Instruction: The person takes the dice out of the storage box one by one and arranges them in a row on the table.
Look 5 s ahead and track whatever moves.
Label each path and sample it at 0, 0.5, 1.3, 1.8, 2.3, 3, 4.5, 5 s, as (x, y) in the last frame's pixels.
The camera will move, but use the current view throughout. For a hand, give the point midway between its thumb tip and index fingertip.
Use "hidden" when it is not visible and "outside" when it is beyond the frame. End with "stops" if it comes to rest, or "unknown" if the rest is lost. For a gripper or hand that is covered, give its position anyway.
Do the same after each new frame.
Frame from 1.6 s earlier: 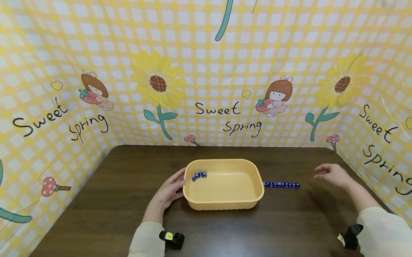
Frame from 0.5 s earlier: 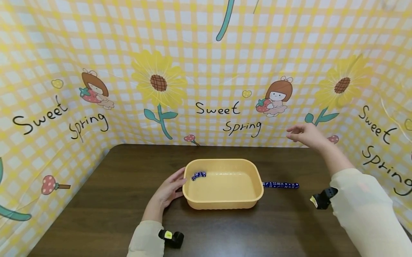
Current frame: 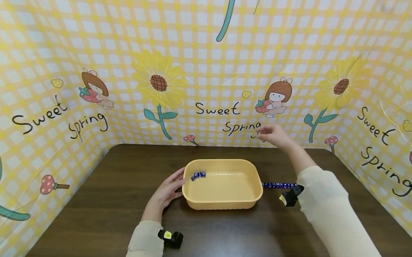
blue die with white pips: (203, 174) (203, 174) (203, 174) (203, 174) (203, 174) (203, 175) (205, 170) (211, 158)
right hand: (248, 134) (221, 144) (200, 163) (196, 172) (195, 174) (196, 177) (198, 170) (204, 158)

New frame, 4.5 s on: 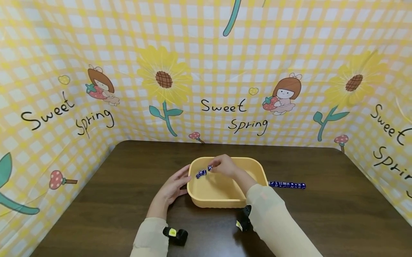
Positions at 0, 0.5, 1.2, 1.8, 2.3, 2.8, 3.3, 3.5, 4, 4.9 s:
blue die with white pips: (210, 168) (217, 156) (237, 145) (262, 144) (286, 149) (305, 165) (310, 176) (310, 179) (311, 183) (308, 186)
right hand: (203, 168) (209, 156) (229, 145) (252, 144) (277, 148) (296, 163) (301, 174) (300, 178) (302, 182) (299, 185)

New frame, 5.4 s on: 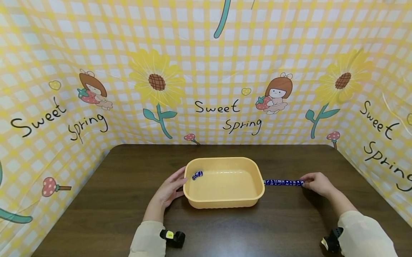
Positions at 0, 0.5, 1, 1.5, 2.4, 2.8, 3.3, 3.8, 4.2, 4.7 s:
right hand: (294, 183) (296, 181) (304, 167) (299, 148) (258, 135) (240, 138) (219, 146) (200, 159) (196, 167) (192, 172)

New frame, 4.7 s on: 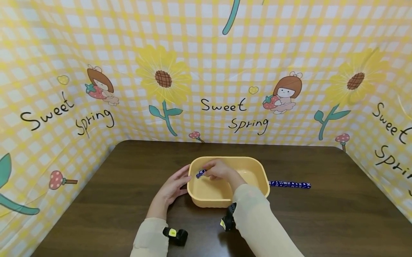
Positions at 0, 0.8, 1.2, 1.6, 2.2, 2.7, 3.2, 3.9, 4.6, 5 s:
blue die with white pips: (204, 171) (205, 174) (206, 175) (207, 175) (209, 174) (216, 166) (224, 159) (249, 145) (282, 149) (301, 159)
right hand: (196, 170) (198, 174) (200, 175) (201, 176) (202, 175) (209, 166) (216, 160) (241, 146) (274, 149) (291, 159)

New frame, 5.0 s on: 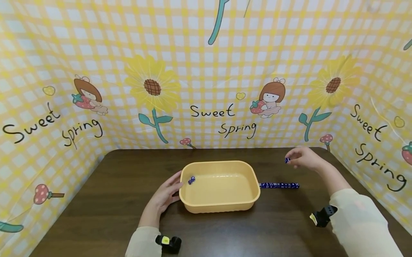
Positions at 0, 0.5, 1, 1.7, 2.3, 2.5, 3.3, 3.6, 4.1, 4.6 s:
blue die with white pips: (288, 160) (301, 174) (302, 182) stops
right hand: (279, 160) (293, 174) (293, 182) (293, 185) (292, 184) (292, 184) (297, 165) (294, 154) (278, 139) (254, 133)

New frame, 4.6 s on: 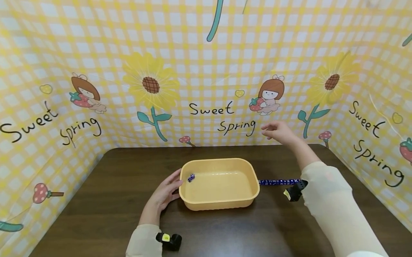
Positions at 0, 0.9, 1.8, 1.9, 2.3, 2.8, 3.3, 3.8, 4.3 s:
right hand: (254, 130) (213, 139) (190, 162) (189, 164) (188, 170) (186, 174) (186, 176) stops

